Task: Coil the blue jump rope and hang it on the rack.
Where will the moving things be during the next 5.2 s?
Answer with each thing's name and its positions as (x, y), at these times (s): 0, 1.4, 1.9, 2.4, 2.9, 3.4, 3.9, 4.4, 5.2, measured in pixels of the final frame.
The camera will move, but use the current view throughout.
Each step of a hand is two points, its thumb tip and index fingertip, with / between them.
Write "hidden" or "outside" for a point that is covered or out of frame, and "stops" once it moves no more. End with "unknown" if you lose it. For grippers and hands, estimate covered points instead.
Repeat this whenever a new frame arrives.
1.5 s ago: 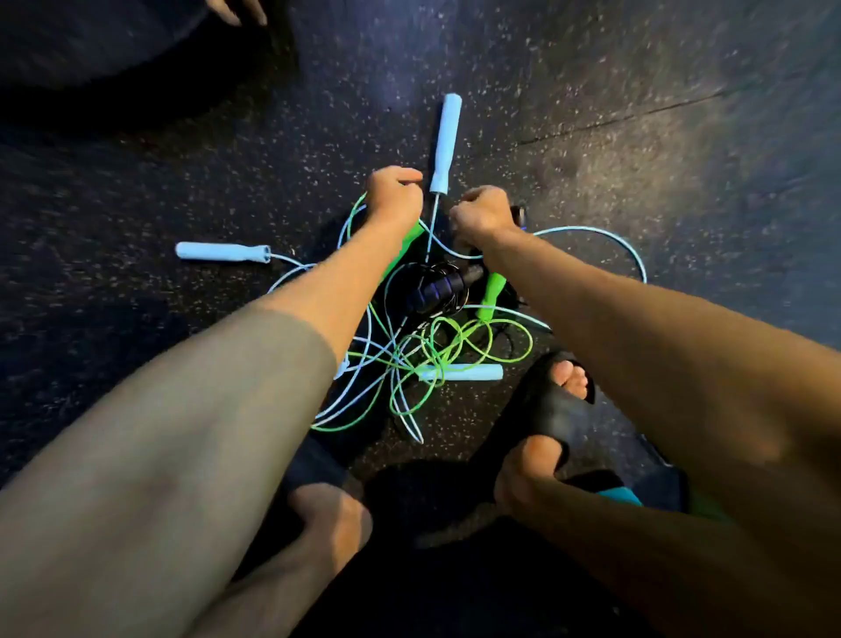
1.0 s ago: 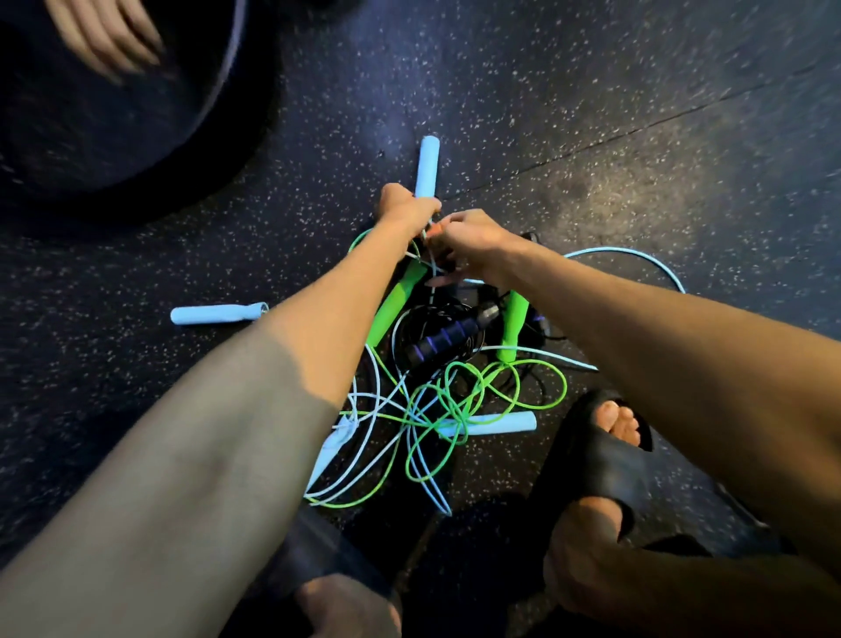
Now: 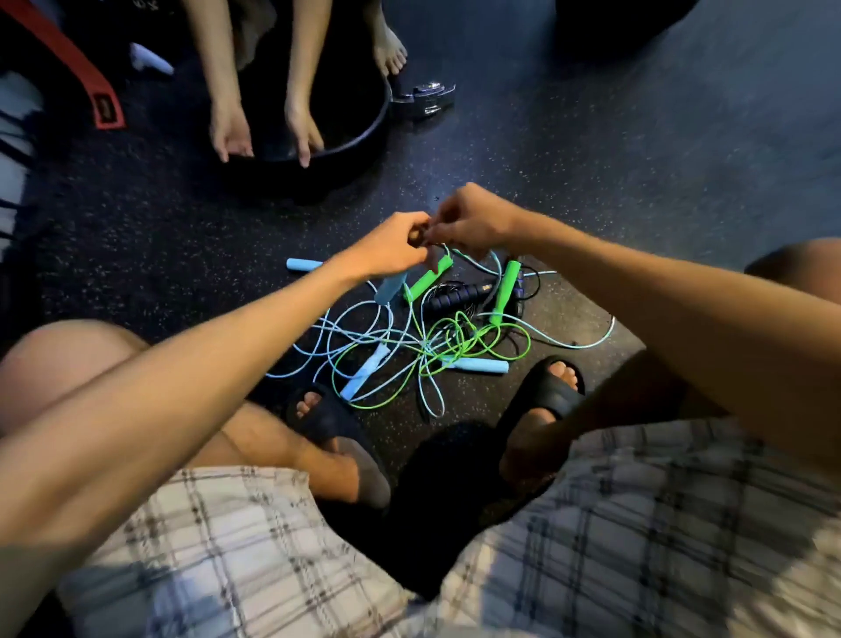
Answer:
light blue jump rope: (407, 274) (391, 259) (375, 249) (405, 218) (362, 203) (376, 201) (404, 206) (374, 207) (402, 227)
left hand: (424, 256)/(428, 250) (360, 166)/(369, 177) (393, 217)/(401, 228) (406, 166)/(406, 189) (329, 135)/(347, 140) (381, 177)/(388, 194) (401, 161)/(401, 189) (356, 154)/(372, 157) (412, 215)/(406, 242)
right hand: (428, 233)/(434, 241) (419, 297)/(428, 294) (405, 223)/(404, 230) (450, 138)/(436, 178) (420, 273)/(434, 273) (412, 211)/(415, 227) (458, 181)/(445, 185) (422, 282)/(429, 277) (416, 185)/(428, 206)

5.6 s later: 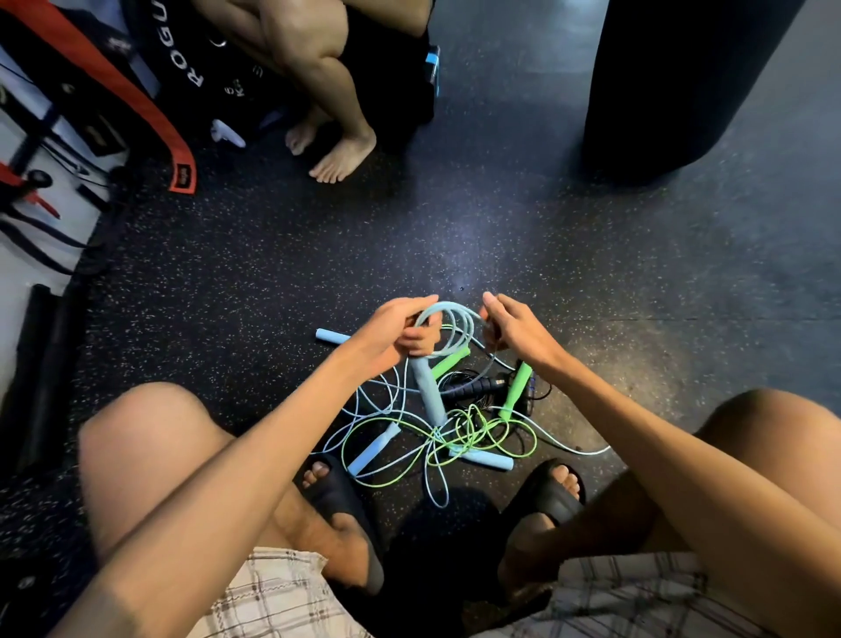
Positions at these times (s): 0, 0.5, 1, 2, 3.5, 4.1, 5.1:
light blue jump rope: (443, 332) (404, 316) (432, 332) (457, 339) (460, 361) (387, 344) (460, 372)
left hand: (437, 298)/(433, 321) (396, 273)/(409, 281) (440, 330)/(435, 346) (424, 294)/(434, 337) (436, 318)/(448, 360) (360, 296)/(387, 302) (443, 318)/(450, 371)
right hand: (481, 295)/(481, 323) (442, 370)/(452, 366) (448, 378)/(452, 399) (502, 315)/(495, 338) (513, 319)/(506, 346) (465, 407)/(476, 402) (515, 313)/(507, 337)

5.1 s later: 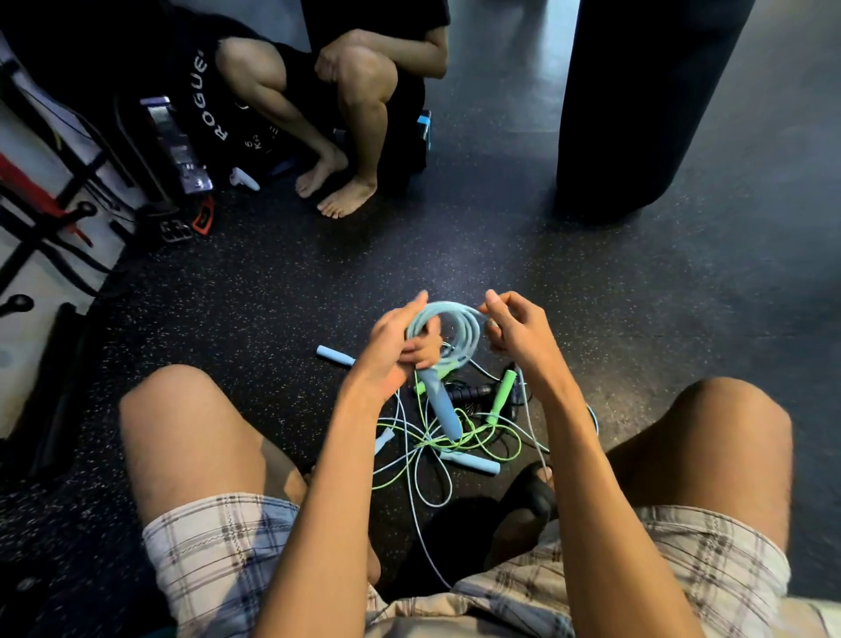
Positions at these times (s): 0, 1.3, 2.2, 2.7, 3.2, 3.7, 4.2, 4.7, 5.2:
light blue jump rope: (443, 339) (424, 353) (362, 305) (338, 306) (432, 359) (386, 298) (360, 317) (434, 355) (445, 325)
left hand: (429, 295)/(434, 332) (429, 324)/(440, 353) (325, 275)/(345, 275) (349, 299)/(357, 310) (432, 310)/(427, 354) (342, 274)/(361, 284) (348, 288)/(362, 297) (444, 320)/(445, 353) (419, 294)/(435, 311)
right hand: (485, 294)/(481, 315) (457, 312)/(461, 330) (440, 363)/(449, 369) (438, 351)/(443, 366) (479, 295)/(474, 318) (451, 354)/(460, 366) (442, 363)/(458, 378) (472, 301)/(467, 325) (469, 304)/(466, 326)

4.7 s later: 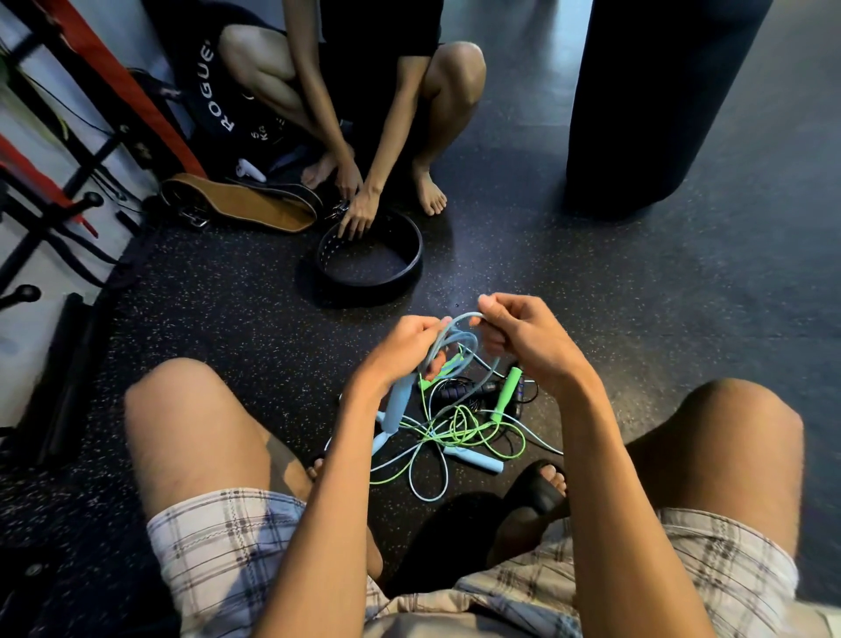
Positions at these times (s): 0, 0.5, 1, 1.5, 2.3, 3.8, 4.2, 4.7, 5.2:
light blue jump rope: (440, 353) (452, 323) (380, 306) (426, 345) (408, 301) (422, 356) (390, 349) (282, 325) (151, 322)
left hand: (450, 317)/(451, 351) (426, 290)/(443, 308) (375, 285)/(383, 289) (438, 329)/(437, 346) (377, 276)/(400, 287) (407, 309)/(404, 343) (366, 307)/(366, 338) (242, 291)/(263, 310) (111, 300)/(131, 306)
right hand: (480, 299)/(475, 323) (477, 302)/(473, 323) (441, 386)/(450, 390) (446, 331)/(448, 349) (456, 344)/(465, 365) (441, 316)/(439, 338) (398, 310)/(386, 323) (281, 307)/(281, 305) (147, 291)/(139, 298)

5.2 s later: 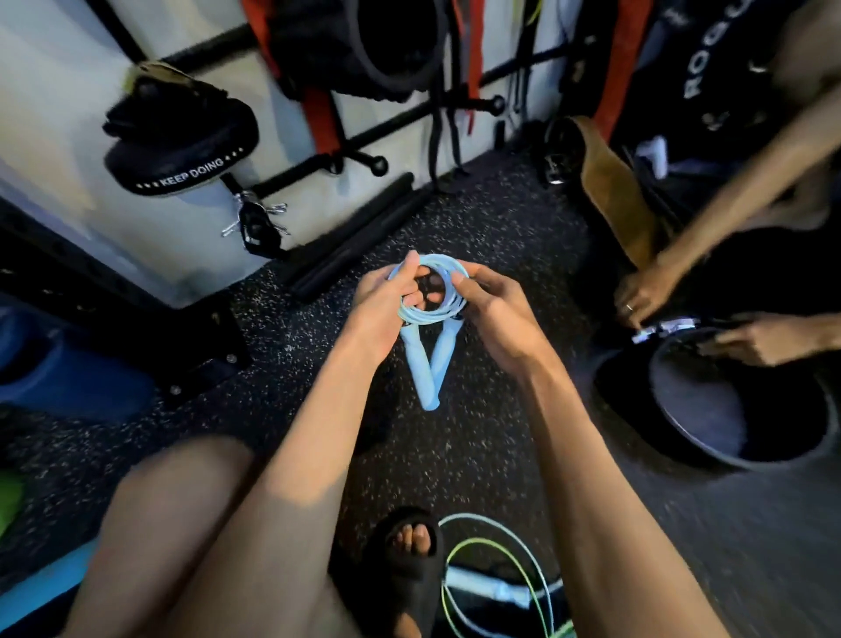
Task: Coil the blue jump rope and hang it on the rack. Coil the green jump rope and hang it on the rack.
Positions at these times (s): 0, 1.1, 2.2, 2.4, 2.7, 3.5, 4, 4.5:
light blue jump rope: (428, 295) (383, 186) (387, 193) stops
green jump rope: (513, 592) (513, 592) (513, 592) (513, 592) (513, 592) outside outside outside
left hand: (416, 255)/(426, 274) (357, 161)/(366, 154) (419, 301)/(429, 305) (475, 387)/(485, 394) (510, 523)/(518, 533) (618, 627)/(631, 607) outside outside
right hand: (452, 274)/(440, 269) (400, 180)/(395, 176) (463, 361)/(459, 348) (514, 450)/(510, 436) (562, 596)/(557, 589) outside outside outside

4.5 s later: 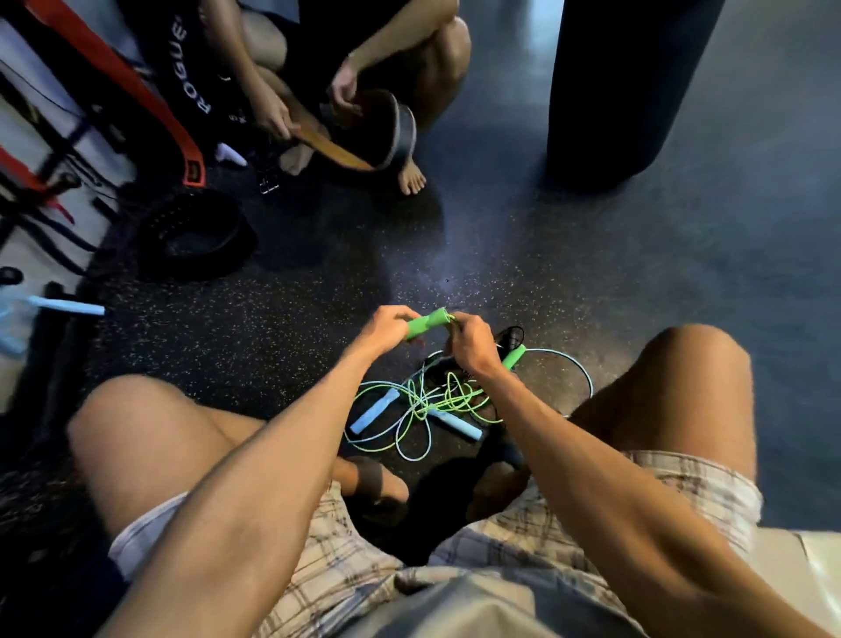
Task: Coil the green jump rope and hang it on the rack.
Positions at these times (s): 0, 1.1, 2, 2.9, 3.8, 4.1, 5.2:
green jump rope: (440, 381) (454, 308) (416, 380) (419, 402) (435, 354) (433, 340) (456, 249)
light blue jump rope: (420, 408) (433, 391) (422, 368) (411, 379) (424, 362) stops
left hand: (409, 336)/(424, 331) (393, 261)/(396, 250) (368, 343)/(367, 347) (368, 388)/(372, 389) (398, 316)/(404, 284) (390, 306)/(408, 276) (428, 168)/(436, 183)
right hand: (450, 326)/(441, 333) (470, 211)/(458, 218) (414, 349)/(423, 355) (417, 387)/(420, 373) (449, 334)/(462, 327) (482, 311)/(487, 315) (513, 126)/(510, 134)

